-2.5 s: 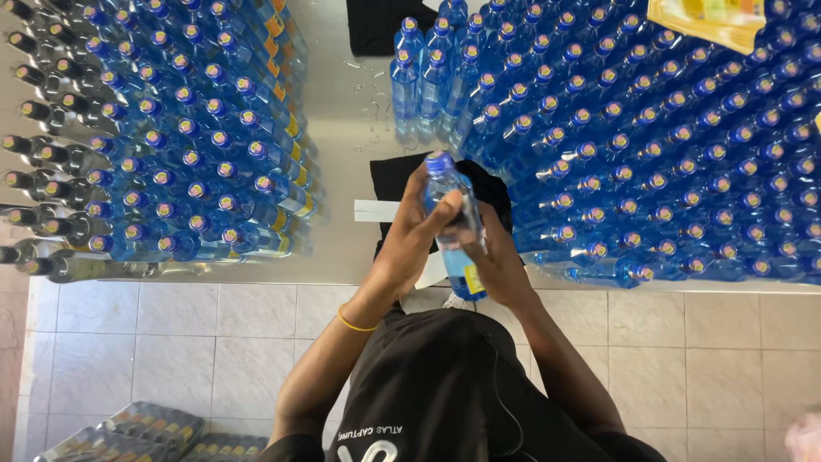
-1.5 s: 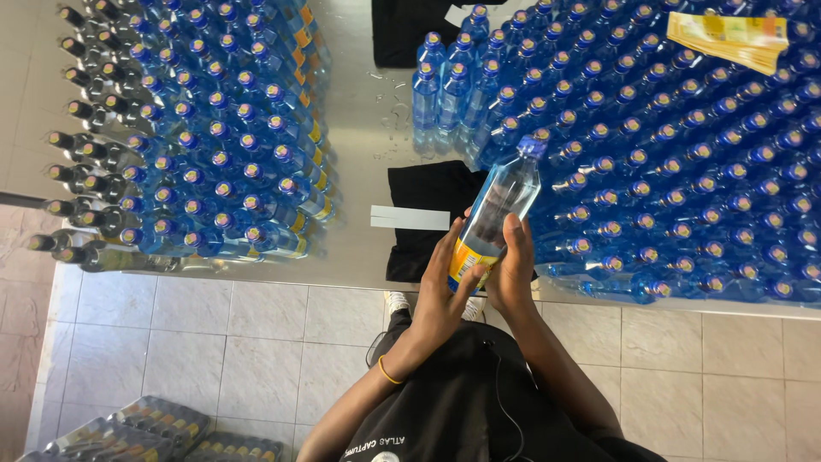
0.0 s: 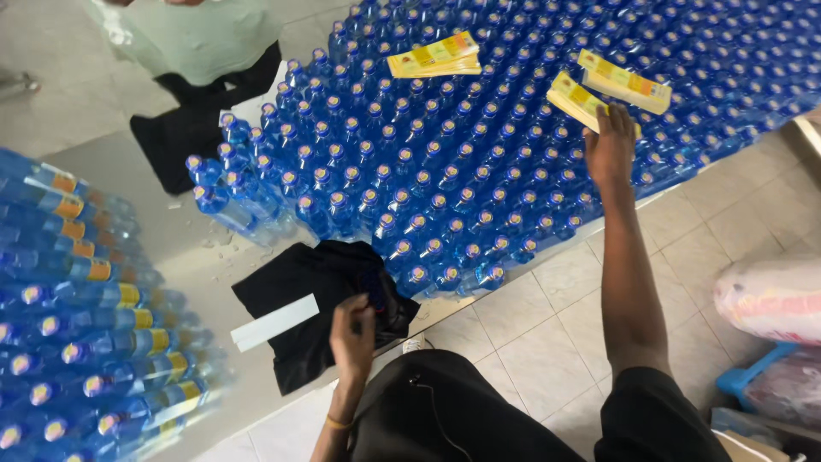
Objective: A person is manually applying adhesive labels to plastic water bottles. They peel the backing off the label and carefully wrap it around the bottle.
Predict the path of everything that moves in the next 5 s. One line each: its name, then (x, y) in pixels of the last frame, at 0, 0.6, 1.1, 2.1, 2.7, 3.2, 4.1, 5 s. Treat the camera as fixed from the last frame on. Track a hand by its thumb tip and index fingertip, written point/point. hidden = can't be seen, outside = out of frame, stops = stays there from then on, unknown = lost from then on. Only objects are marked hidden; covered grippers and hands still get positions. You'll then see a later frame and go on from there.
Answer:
blue plastic water bottle: hidden (398, 289) (337, 319) (320, 309) stops
yellow adhesive label: (590, 105) (594, 109) (491, 188) (312, 325) (327, 335) (340, 329) (350, 345) (320, 337)
left hand: (368, 317)/(365, 307) (417, 306)/(390, 290) (339, 298)/(307, 292) (312, 333)/(311, 327) (315, 338)/(320, 331) (325, 336)/(328, 333) (327, 331)/(330, 324) (319, 335)/(325, 331)
right hand: (586, 129)/(598, 101) (597, 119)/(594, 116) (512, 212)/(518, 197) (312, 351)/(301, 320) (316, 352)/(315, 327) (328, 351)/(329, 318) (343, 323)/(341, 303) (323, 343)/(317, 328)

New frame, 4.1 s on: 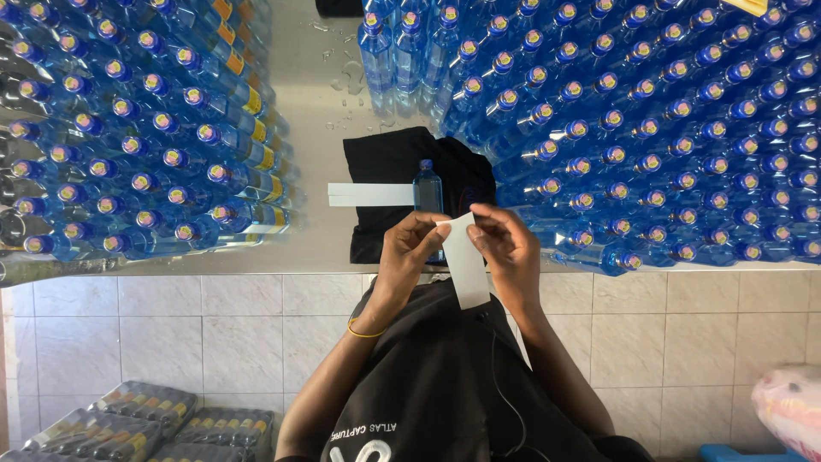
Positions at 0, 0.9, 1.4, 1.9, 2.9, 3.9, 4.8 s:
yellow adhesive label: (466, 259) (446, 239) (462, 241) (475, 203) (467, 250) (454, 235) (461, 239)
left hand: (446, 235)/(449, 229) (441, 235)/(445, 233) (456, 237)/(451, 220) (436, 239)/(424, 223) (460, 258)/(454, 245) (429, 232)/(433, 224) (468, 270)/(462, 227)
right hand: (468, 235)/(474, 215) (445, 245)/(446, 228) (460, 233)/(474, 203) (535, 201)/(562, 192) (455, 255)/(457, 231) (479, 255)/(478, 256) (468, 238)/(471, 235)

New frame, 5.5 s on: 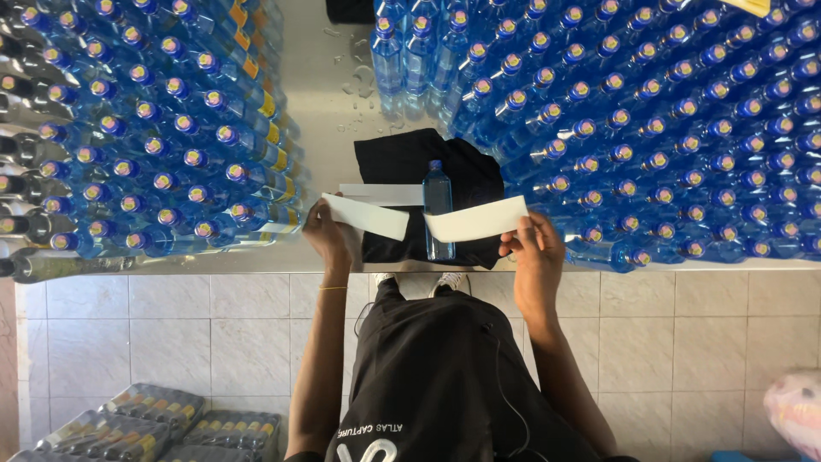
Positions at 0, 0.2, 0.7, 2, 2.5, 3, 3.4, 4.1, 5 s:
blue plastic water bottle: (439, 209) (439, 209) (439, 209) (439, 209) (439, 209) (439, 209) (439, 209) (439, 209) (425, 241)
yellow adhesive label: (477, 221) (488, 196) (428, 233) (442, 241) (443, 240) (443, 240) (443, 240) (445, 239) (453, 269)
left hand: (322, 202)/(333, 198) (340, 206)/(310, 191) (407, 232)/(409, 231) (434, 247)/(427, 256) (436, 245)/(428, 253) (435, 244)/(427, 257) (435, 246)/(427, 257) (442, 249)/(428, 254) (435, 237)/(427, 194)
right hand: (524, 228)/(517, 222) (506, 225)/(497, 218) (478, 261)/(468, 247) (458, 248)/(461, 253) (458, 250)/(462, 249) (458, 249)/(461, 249) (458, 250)/(463, 249) (442, 260)/(474, 245) (502, 247)/(479, 203)

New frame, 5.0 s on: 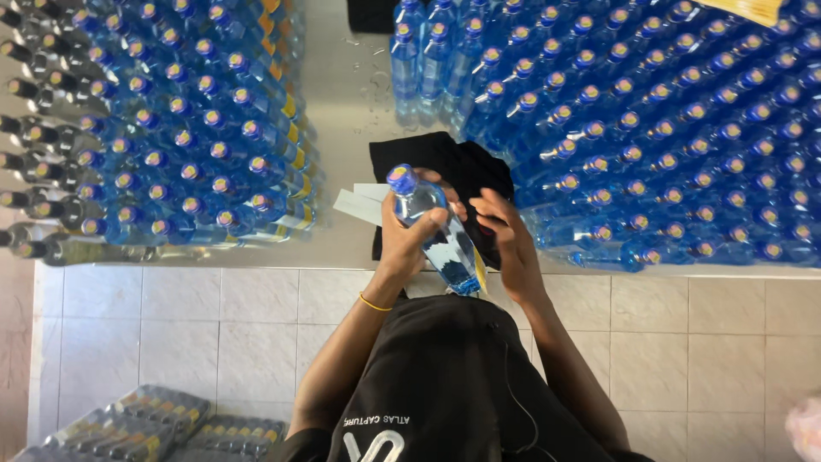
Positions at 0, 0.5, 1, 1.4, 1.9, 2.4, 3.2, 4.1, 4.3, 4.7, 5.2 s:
blue plastic water bottle: (435, 231) (444, 206) (454, 194) (501, 210) (508, 187) (453, 191) (320, 157) hidden hidden hidden (304, 158)
blue plastic water bottle: hidden hidden hidden hidden hidden hidden hidden (581, 102) (576, 108) (516, 109) (483, 213)
yellow adhesive label: (462, 258) (461, 246) (479, 232) (494, 254) (496, 248) (433, 233) hidden hidden hidden hidden hidden
yellow adhesive label: hidden hidden hidden hidden hidden hidden hidden outside outside outside (815, 143)
left hand: (446, 225)/(438, 187) (472, 180)/(445, 160) (464, 152)/(442, 139) (467, 175)/(489, 148) (493, 238)/(477, 186) (454, 278)/(423, 209) (389, 281)/(383, 258) (486, 135)/(469, 91) (482, 133)/(461, 95) (417, 132)/(373, 112) (470, 201)/(445, 188)
right hand: (510, 239)/(488, 198) (458, 243)/(489, 183) (467, 272)/(487, 210) (520, 222)/(492, 201) (512, 209)/(514, 175) (443, 225)/(456, 182) (306, 173)/(316, 132) outside outside outside outside

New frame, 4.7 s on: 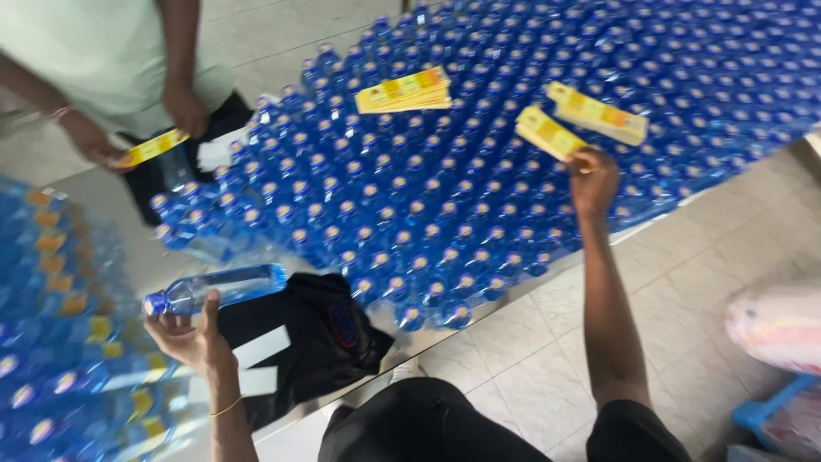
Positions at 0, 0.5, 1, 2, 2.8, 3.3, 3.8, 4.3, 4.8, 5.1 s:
blue plastic water bottle: (216, 289) (308, 348) (293, 341) stops
yellow adhesive label: (553, 137) (495, 185) (291, 349) (292, 367) (296, 350) (270, 366) (279, 354) (291, 376) (308, 324) (242, 377)
white backing paper strip: hidden hidden hidden hidden hidden (290, 420) (290, 396) (289, 374) (215, 375) (215, 378)
left hand: (215, 300)/(158, 306) (311, 326)/(293, 319) (230, 348)/(262, 340) (285, 370)/(291, 365) (273, 364)/(280, 357) (261, 361)/(257, 342) (253, 387)/(266, 363) (275, 360)/(288, 353) (178, 395)/(166, 388) (227, 388)/(278, 361)
right hand: (566, 157)/(569, 154) (523, 226)/(532, 223) (324, 363)/(330, 351) (290, 386)/(284, 357) (331, 346)/(334, 347) (292, 360)/(285, 348) (312, 346)/(308, 340) (299, 365)/(289, 360) (339, 320)/(335, 313) (276, 410)/(257, 411)

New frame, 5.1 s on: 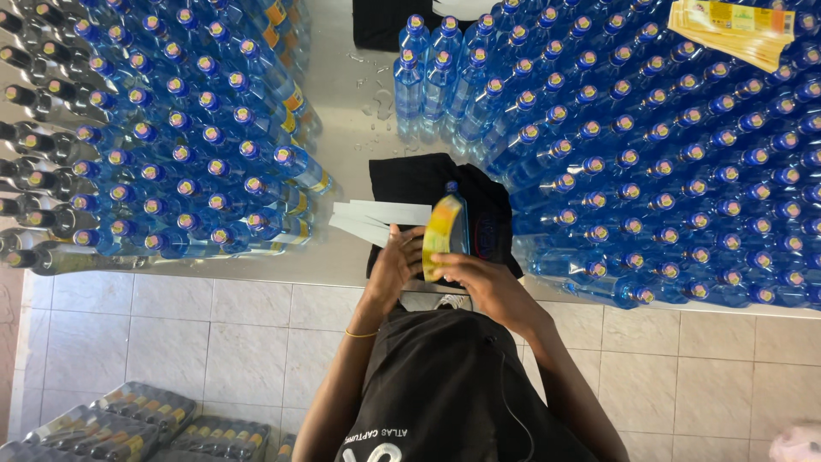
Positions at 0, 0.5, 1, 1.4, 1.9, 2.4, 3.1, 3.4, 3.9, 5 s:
blue plastic water bottle: (455, 227) (455, 227) (455, 227) (455, 227) (455, 227) (455, 227) (455, 227) (455, 227) (429, 256) (469, 234)
yellow adhesive label: (440, 236) (453, 263) (468, 252) (454, 262) (455, 260) (452, 259) (452, 258) (456, 255) (449, 311) (463, 274)
left hand: (392, 233)/(429, 233) (443, 256)/(442, 251) (436, 267)/(420, 253) (443, 270)/(442, 273) (449, 268)/(441, 273) (448, 267)/(439, 273) (451, 265)/(441, 272) (455, 268)/(443, 267) (405, 244)/(422, 183) (444, 190)/(448, 163)
right hand: (454, 280)/(438, 271) (526, 283)/(516, 265) (486, 255)/(487, 249) (471, 268)/(477, 266) (472, 264)/(480, 265) (470, 264)/(478, 263) (461, 269)/(479, 263) (455, 275)/(486, 260) (493, 306)/(462, 264) (476, 250)/(472, 216)

